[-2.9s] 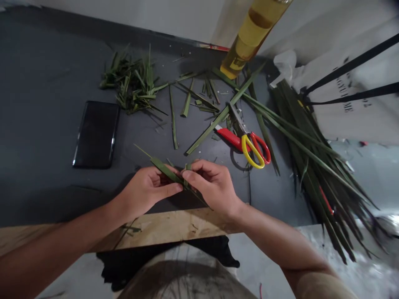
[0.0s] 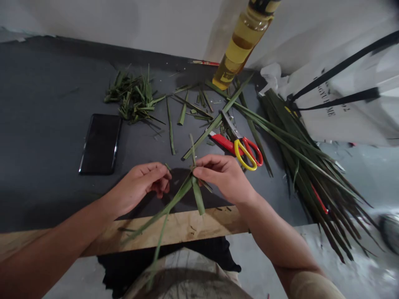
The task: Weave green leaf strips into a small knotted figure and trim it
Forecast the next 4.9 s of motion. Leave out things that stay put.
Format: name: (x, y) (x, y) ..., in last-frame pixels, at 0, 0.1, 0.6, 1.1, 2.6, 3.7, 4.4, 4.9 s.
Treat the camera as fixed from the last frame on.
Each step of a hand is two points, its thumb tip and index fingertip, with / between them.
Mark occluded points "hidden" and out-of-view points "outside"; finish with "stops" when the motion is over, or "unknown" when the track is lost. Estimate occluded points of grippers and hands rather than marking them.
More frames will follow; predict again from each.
woven green leaf figure: (192, 178) (184, 184) (177, 187) (178, 183) (175, 180) (177, 175) (175, 178) (174, 174)
left hand: (172, 168)/(169, 182) (177, 176)/(174, 175) (181, 193)/(174, 183) (178, 190)/(171, 180) (177, 184)/(168, 172) (181, 183)/(171, 171) (164, 166)/(164, 164) (175, 174)/(170, 169)
right hand: (190, 171)/(193, 169) (179, 182)/(184, 179) (173, 188)/(181, 183) (178, 191)/(181, 178) (176, 183)/(173, 182) (178, 180)/(180, 174) (179, 186)/(182, 176) (179, 180)/(180, 173)

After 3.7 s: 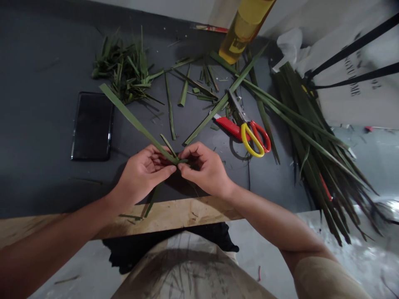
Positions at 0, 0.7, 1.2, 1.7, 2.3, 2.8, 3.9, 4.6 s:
woven green leaf figure: (176, 161) (174, 165) (174, 160) (171, 161) (170, 163) (169, 165) (177, 152) (192, 143)
left hand: (181, 169)/(170, 158) (162, 152)/(162, 150) (174, 160)/(169, 156) (159, 151)/(152, 144) (155, 150)/(149, 146) (153, 147)/(145, 144) (173, 163)/(166, 144) (147, 145)/(132, 114)
right hand: (178, 167)/(180, 160) (180, 173)/(183, 162) (180, 167)/(180, 160) (179, 168)/(173, 164) (177, 170)/(172, 165) (177, 173)/(172, 170) (182, 158)/(179, 148) (194, 147)/(193, 134)

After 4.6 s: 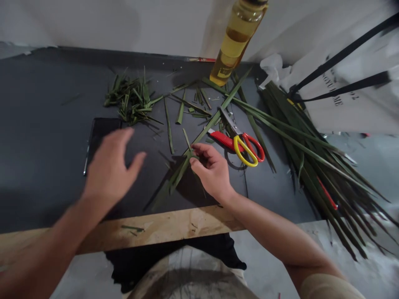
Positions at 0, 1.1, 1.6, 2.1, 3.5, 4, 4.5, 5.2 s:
left hand: (150, 159)/(137, 134) (83, 180)/(94, 168) (94, 177)/(101, 160) (80, 175)/(91, 166) (80, 167)/(87, 150) (89, 165)/(85, 142) (89, 172)/(96, 158) (98, 170)/(102, 157)

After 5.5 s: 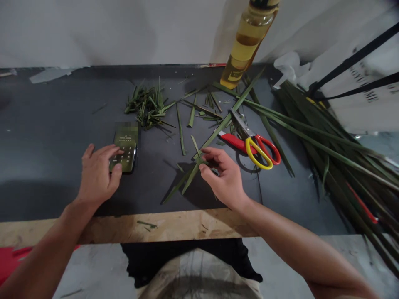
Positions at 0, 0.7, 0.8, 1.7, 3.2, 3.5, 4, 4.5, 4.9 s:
woven green leaf figure: (198, 162) (193, 166) (192, 169) (196, 171) (198, 167) (200, 166) (200, 166) (198, 170) (196, 170)
left hand: (119, 165)/(119, 151) (192, 177)/(190, 170) (192, 176)/(188, 172) (191, 181)/(192, 178) (191, 182)/(190, 186) (192, 183)/(191, 184) (190, 182)/(185, 187) (193, 183)/(192, 184) (193, 181)/(190, 189)
right hand: (201, 166)/(200, 152) (194, 169)/(193, 156) (193, 170)/(191, 157) (197, 174)/(196, 162) (200, 169)/(199, 160) (202, 167)/(201, 159) (202, 168)/(202, 161) (199, 171)/(198, 164) (198, 172)/(198, 163)

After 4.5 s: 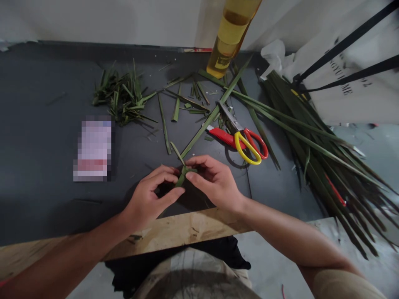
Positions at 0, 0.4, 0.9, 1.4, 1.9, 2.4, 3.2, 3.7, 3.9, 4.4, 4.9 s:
woven green leaf figure: (185, 171) (183, 172) (182, 176) (185, 172) (185, 172) (184, 172) (189, 164) (181, 175) (181, 175) (180, 179) (177, 180)
left hand: (179, 187)/(179, 188) (180, 184)/(177, 193) (178, 179)/(174, 176) (180, 187)/(178, 182) (181, 188)/(179, 183) (179, 186)/(178, 193) (177, 185)/(178, 194) (178, 185)/(178, 196) (178, 186)/(177, 196) (175, 177)/(174, 176) (176, 179)/(174, 179)
right hand: (185, 174)/(185, 165) (185, 174)/(185, 163) (182, 178)/(182, 164) (185, 176)/(185, 162) (186, 175)/(184, 162) (185, 176)/(183, 163) (189, 165)/(193, 158) (183, 176)/(185, 167) (182, 175)/(187, 167) (176, 183)/(184, 172) (178, 190)/(176, 170)

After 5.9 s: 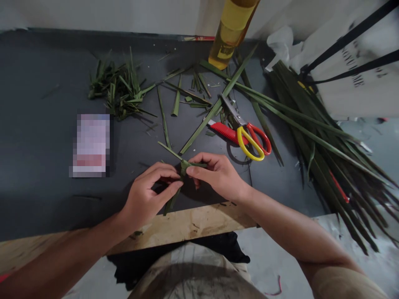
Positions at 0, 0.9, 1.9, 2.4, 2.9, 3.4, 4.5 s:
woven green leaf figure: (184, 167) (183, 166) (190, 158) (190, 157) (177, 174) (177, 172) (216, 156)
left hand: (178, 181)/(178, 181) (178, 181)/(178, 185) (177, 180)/(177, 189) (176, 179)/(177, 191) (178, 179)/(176, 175) (177, 175)/(174, 172) (174, 184)/(179, 178)
right hand: (180, 171)/(187, 171) (180, 168)/(184, 168) (189, 159)/(195, 162) (189, 157)/(193, 161) (175, 186)/(178, 178) (179, 183)/(179, 170) (210, 170)/(213, 166)

